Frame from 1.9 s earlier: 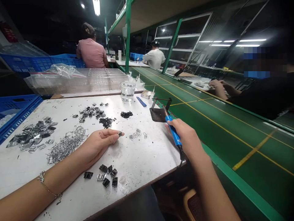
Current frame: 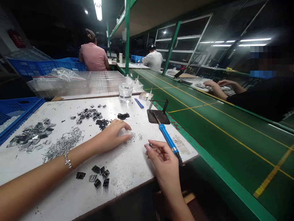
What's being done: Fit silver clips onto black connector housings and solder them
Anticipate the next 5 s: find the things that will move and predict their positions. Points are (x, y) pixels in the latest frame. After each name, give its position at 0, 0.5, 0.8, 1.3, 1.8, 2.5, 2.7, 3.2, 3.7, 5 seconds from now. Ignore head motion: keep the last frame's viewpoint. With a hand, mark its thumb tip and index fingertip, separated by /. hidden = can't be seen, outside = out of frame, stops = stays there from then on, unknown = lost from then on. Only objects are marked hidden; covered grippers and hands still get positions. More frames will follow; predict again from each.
tiny silver wire spring: hidden hidden hidden hidden hidden hidden hidden (126, 139) (126, 137) (121, 133)
left hand: (133, 135)/(132, 131) (130, 130)/(129, 130) (132, 143)/(127, 136) (127, 139)/(125, 138) (126, 139)/(126, 137) (127, 136)/(126, 135) (128, 137)/(128, 135) (127, 138)/(126, 138) (127, 137)/(127, 135) (121, 130)/(121, 132)

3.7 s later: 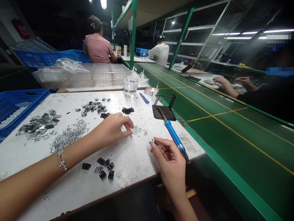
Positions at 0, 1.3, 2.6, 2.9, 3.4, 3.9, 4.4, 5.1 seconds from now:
black connector housing with silver clip: (155, 142) (155, 143) (122, 148) (118, 149) (118, 153) (122, 149) (121, 150) (124, 149)
tiny silver wire spring: (132, 132) (126, 128) (111, 145) (114, 147) (116, 152) hidden hidden hidden
left hand: (132, 132)/(132, 130) (127, 125)/(126, 126) (113, 146)/(112, 139) (115, 147)/(115, 148) (117, 153)/(117, 152) (122, 148)/(123, 149) (116, 152)/(121, 152) (120, 153)/(125, 150)
right hand: (153, 145)/(154, 140) (153, 144)/(155, 140) (123, 148)/(124, 144) (120, 151)/(123, 147) (116, 158)/(118, 152) (122, 153)/(125, 148) (123, 153)/(123, 149) (124, 152)/(126, 147)

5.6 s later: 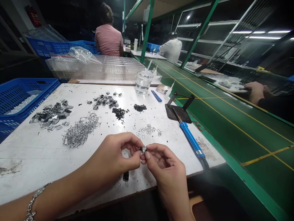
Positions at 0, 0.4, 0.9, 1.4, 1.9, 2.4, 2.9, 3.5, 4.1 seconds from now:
blue soldering iron: (186, 130) (186, 130) (186, 130) (185, 129) (212, 145) (172, 166) (169, 163) (171, 163) (171, 165)
black connector housing with silver clip: (143, 150) (141, 151) (133, 137) (127, 126) (126, 127) (126, 127) (126, 128) stops
left hand: (140, 154)/(144, 150) (136, 152)/(141, 153) (137, 156)/(152, 151) (127, 125)/(129, 125) (124, 126)/(127, 124) (124, 126)/(126, 125) (125, 128)/(126, 126) (125, 128)/(126, 128) (125, 130)/(124, 130)
right hand: (145, 152)/(148, 147) (143, 155)/(145, 150) (143, 152)/(145, 151) (206, 130)/(204, 125) (211, 154)/(214, 146) (177, 169)/(182, 172) (172, 163)/(177, 170) (175, 163)/(180, 170) (178, 166)/(182, 173)

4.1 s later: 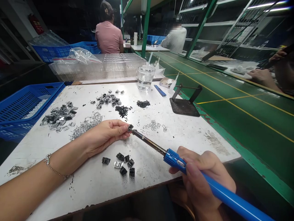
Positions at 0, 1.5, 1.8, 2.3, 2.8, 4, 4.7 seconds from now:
blue soldering iron: (178, 163) (196, 118) (191, 119) (193, 126) stops
black connector housing with silver clip: (130, 128) (134, 133) (132, 131) (139, 145) (144, 142) (141, 143) (139, 147)
left hand: (128, 128)/(128, 128) (136, 136)/(135, 127) (131, 134)/(133, 124) (140, 150)/(149, 144) (106, 122)/(104, 123) (136, 141)/(140, 139) (138, 149)/(133, 144)
right hand: (185, 163)/(190, 170) (204, 125)/(191, 117) (201, 128)/(184, 118) (139, 147)/(140, 143) (147, 143)/(146, 139) (143, 146)/(147, 137) (141, 151)/(145, 144)

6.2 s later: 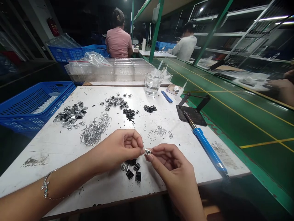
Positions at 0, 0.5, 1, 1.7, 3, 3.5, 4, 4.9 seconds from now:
blue soldering iron: (201, 136) (201, 136) (201, 136) (211, 159) hidden (204, 131) (198, 130) (204, 132)
black connector housing with silver clip: (148, 153) (152, 152) (138, 133) (133, 128) (134, 132) (131, 125) hidden hidden
left hand: (146, 152)/(143, 149) (150, 155)/(150, 159) (139, 137)/(139, 135) (133, 129)/(133, 128) (136, 134)/(135, 132) (132, 126)/(130, 126) (101, 92)/(97, 94) (94, 99)/(92, 102)
right hand: (149, 156)/(154, 150) (153, 153)/(159, 151) (219, 143)/(206, 134) (207, 158)/(217, 162) unknown

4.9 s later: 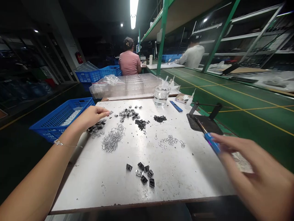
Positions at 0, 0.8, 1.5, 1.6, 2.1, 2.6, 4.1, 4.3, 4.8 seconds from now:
flat silver clip: (111, 113) (166, 154) (165, 155) (164, 157) (161, 159) (149, 149) hidden hidden hidden
black connector housing: (129, 168) (129, 168) (129, 168) (129, 168) (138, 160) (147, 151) hidden hidden (149, 150)
left hand: (112, 113)/(110, 116) (137, 126)/(137, 127) (146, 143)/(144, 144) (144, 160)/(143, 155) (139, 153)/(134, 158) (151, 146)/(146, 158) (110, 120)/(111, 123) (113, 118)/(114, 121) (136, 124)/(137, 127)

